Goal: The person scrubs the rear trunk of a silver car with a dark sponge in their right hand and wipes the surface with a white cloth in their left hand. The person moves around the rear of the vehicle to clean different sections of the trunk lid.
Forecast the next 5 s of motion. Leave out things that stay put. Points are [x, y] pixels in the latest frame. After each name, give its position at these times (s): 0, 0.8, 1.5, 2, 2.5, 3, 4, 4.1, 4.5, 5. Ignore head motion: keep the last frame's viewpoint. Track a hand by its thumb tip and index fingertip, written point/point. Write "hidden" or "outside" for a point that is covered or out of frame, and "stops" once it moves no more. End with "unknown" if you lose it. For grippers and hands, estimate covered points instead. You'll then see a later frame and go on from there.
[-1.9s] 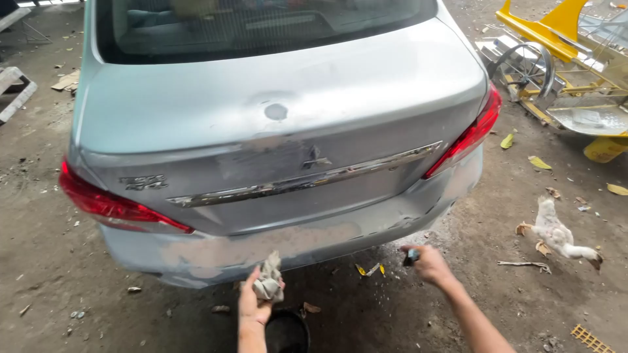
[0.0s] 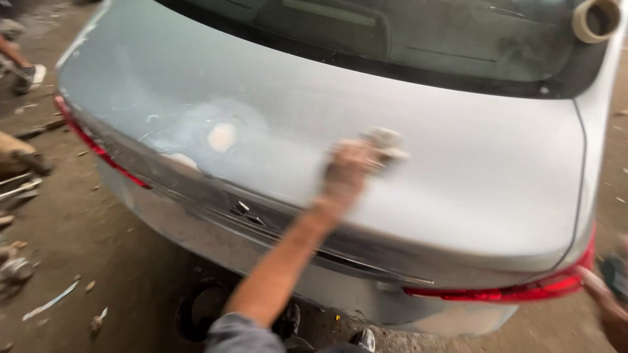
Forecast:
white cloth: [384, 149] [250, 107] [248, 104] [248, 108] stops
dark sanding sponge: [614, 276] [342, 166] [380, 147] [340, 121] [351, 113] [407, 115] [482, 113] [382, 91] [509, 110] [524, 120]
left hand: [370, 159]/[372, 146] [243, 118]/[244, 106] [243, 117]/[242, 105] [245, 121]/[241, 108] [256, 124]/[248, 111] [259, 126]/[250, 114] [248, 122]/[243, 112] stops
right hand: [584, 277]/[606, 245] [311, 203]/[325, 160] [361, 157]/[374, 133] [322, 136]/[332, 111] [337, 125]/[352, 99] [385, 117]/[407, 97] [464, 107]/[487, 96] [371, 96]/[385, 77] [480, 105]/[496, 96] [512, 122]/[517, 115]

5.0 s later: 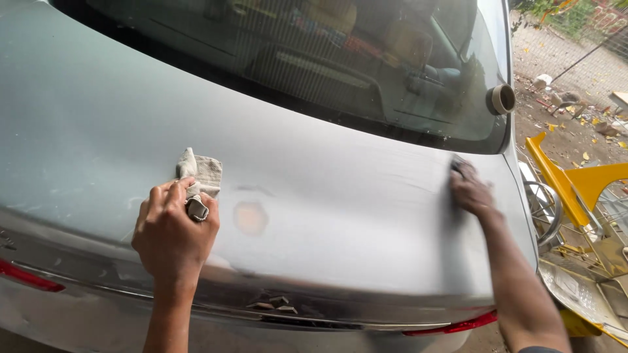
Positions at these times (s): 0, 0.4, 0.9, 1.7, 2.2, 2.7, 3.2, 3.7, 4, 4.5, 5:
white cloth: [199, 176] [198, 177] [200, 179] [193, 170] [189, 174] [189, 172] [184, 171] [168, 167] [126, 189] [72, 262] [76, 262]
dark sanding sponge: [459, 170] [364, 140] [341, 138] [470, 208] [466, 240] [461, 254] [441, 262] [472, 266] [485, 253] [221, 327] [185, 305]
left hand: [198, 193]/[185, 178] [195, 195]/[185, 182] [197, 196]/[186, 181] [184, 194]/[179, 177] [190, 188]/[177, 174] [180, 195]/[174, 175] [167, 191]/[160, 175] [155, 192]/[150, 174] [125, 202]/[115, 187] [84, 269]/[65, 261] [97, 264]/[77, 255]
right hand: [453, 172]/[450, 164] [361, 154]/[367, 129] [337, 154]/[344, 129] [448, 217]/[464, 197] [444, 243]/[457, 224] [441, 266]/[450, 237] [436, 280]/[446, 252] [489, 296]/[492, 260] [491, 264]/[493, 256] outside/[188, 327] [211, 341]/[158, 301]

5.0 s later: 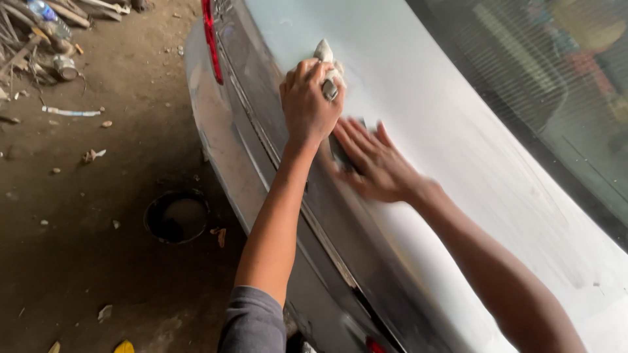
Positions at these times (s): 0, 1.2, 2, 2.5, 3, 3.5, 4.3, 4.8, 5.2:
white cloth: [329, 71] [338, 66] [344, 74] [347, 73] [348, 72] [348, 76] [347, 75] [352, 77] [346, 78]
dark sanding sponge: [347, 145] [422, 145] [544, 269] [544, 221] [540, 164] [502, 123] [536, 265] [547, 224] [460, 101]
left hand: [335, 80]/[331, 69] [340, 79]/[331, 69] [346, 88]/[341, 76] [349, 86]/[340, 75] [340, 86]/[337, 78] [344, 87]/[337, 80] [353, 89]/[344, 82] [358, 90]/[349, 81] [348, 89]/[338, 89]
right hand: [338, 180]/[337, 129] [409, 168]/[413, 125] [524, 287]/[535, 237] [529, 242]/[539, 200] [521, 180]/[536, 145] [482, 135]/[496, 105] [515, 275]/[531, 231] [526, 240]/[543, 203] [444, 111]/[470, 86]

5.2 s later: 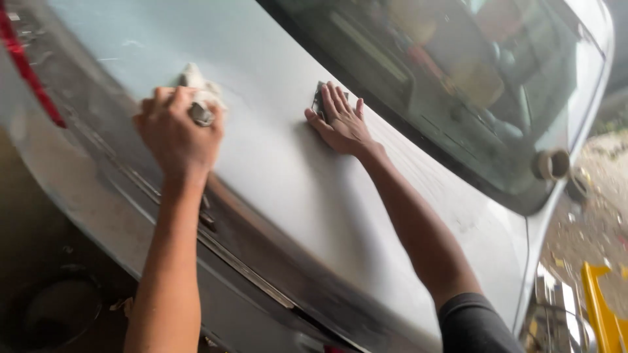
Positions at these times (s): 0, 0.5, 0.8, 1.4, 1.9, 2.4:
white cloth: [201, 93] [208, 91] [197, 86] [153, 88] outside outside
dark sanding sponge: [329, 104] [415, 170] [499, 230] [454, 229] [454, 276] [460, 326]
left hand: [207, 106]/[194, 106] [193, 113]/[187, 111] [187, 105]/[183, 93] [139, 98]/[148, 93] outside outside
right hand: [315, 116]/[335, 88] [392, 173]/[412, 151] [478, 223]/[495, 214] [432, 229]/[450, 208] [445, 300]/[445, 254] outside/[445, 305]

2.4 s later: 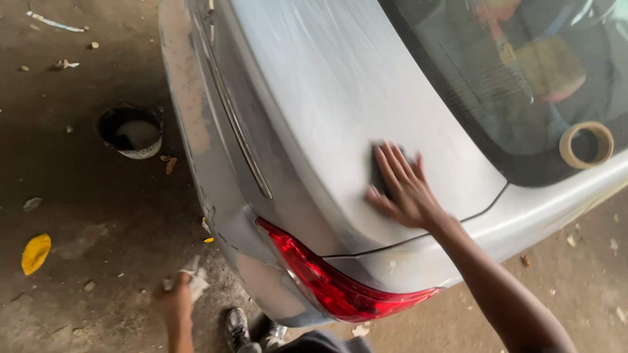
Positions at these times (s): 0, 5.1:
white cloth: [192, 280] outside
left hand: [183, 275]/[180, 279] outside
right hand: [371, 194]/[382, 149] [329, 155]/[355, 144]

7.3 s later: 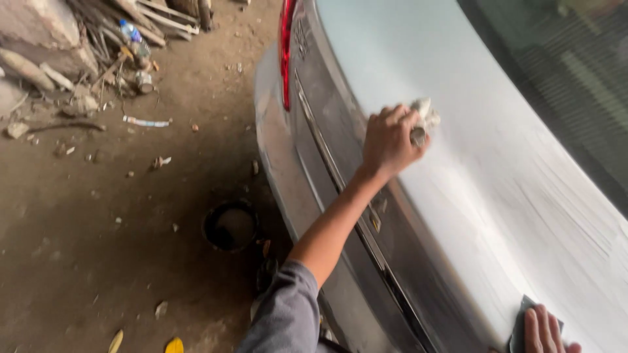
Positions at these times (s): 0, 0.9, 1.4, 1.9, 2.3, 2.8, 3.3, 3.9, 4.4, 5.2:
white cloth: [423, 120] [398, 70] [385, 62] [383, 67] [387, 66] [389, 64] [386, 64] [263, 295] [286, 322] [278, 339]
dark sanding sponge: [532, 322] [398, 111] [399, 118] [425, 116] [450, 206] [463, 192] [450, 117] [320, 259] [265, 260] [246, 261]
left hand: [427, 131]/[414, 124] [403, 67]/[393, 70] [386, 54]/[379, 56] [385, 61]/[376, 62] [387, 62]/[378, 62] [387, 64]/[378, 66] [386, 57]/[380, 59] [257, 289]/[258, 292] [276, 325]/[271, 331] [271, 332]/[272, 333]
right hand: [492, 332]/[530, 301] [383, 136]/[397, 98] [386, 143]/[398, 105] [413, 141]/[423, 106] [435, 219]/[450, 179] [450, 208]/[461, 170] [438, 128]/[453, 106] [337, 234]/[317, 249] [266, 262]/[266, 254] [255, 259]/[252, 260]

